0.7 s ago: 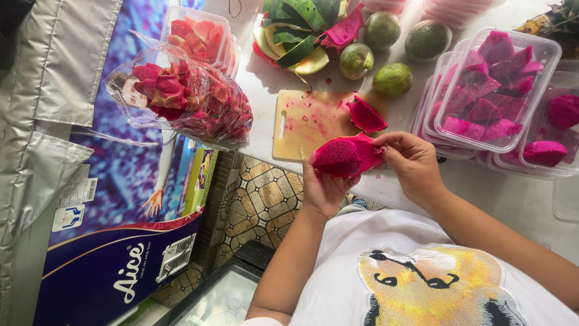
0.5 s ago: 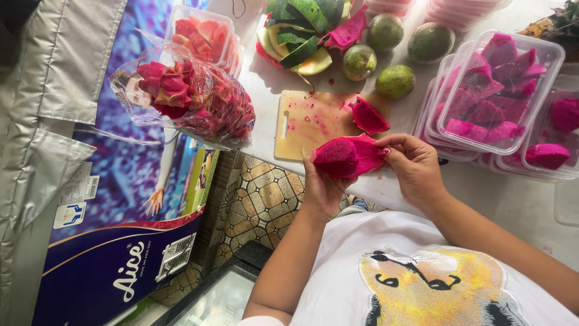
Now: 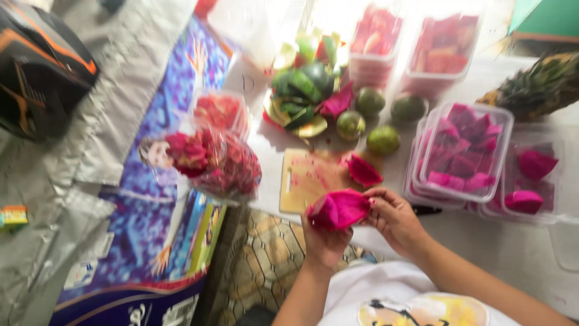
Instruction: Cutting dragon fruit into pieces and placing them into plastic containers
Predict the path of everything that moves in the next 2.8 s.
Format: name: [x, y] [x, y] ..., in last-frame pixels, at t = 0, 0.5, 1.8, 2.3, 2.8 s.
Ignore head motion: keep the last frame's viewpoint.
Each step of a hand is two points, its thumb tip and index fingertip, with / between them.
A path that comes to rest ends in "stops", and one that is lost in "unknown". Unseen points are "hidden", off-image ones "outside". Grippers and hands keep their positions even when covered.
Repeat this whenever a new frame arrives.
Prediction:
dragon fruit wedge with loosened pink skin: [338, 209] [296, 212] [525, 184] [535, 181] [523, 187]
kitchen knife with black handle: [391, 216] [372, 214] outside [575, 230] [568, 242]
left hand: [309, 203]/[331, 206] [277, 216]/[292, 205] [524, 199]/[486, 177] [541, 199]/[497, 175] [536, 201]/[492, 180]
right hand: [372, 201]/[366, 195] [397, 220]/[385, 210] outside outside outside

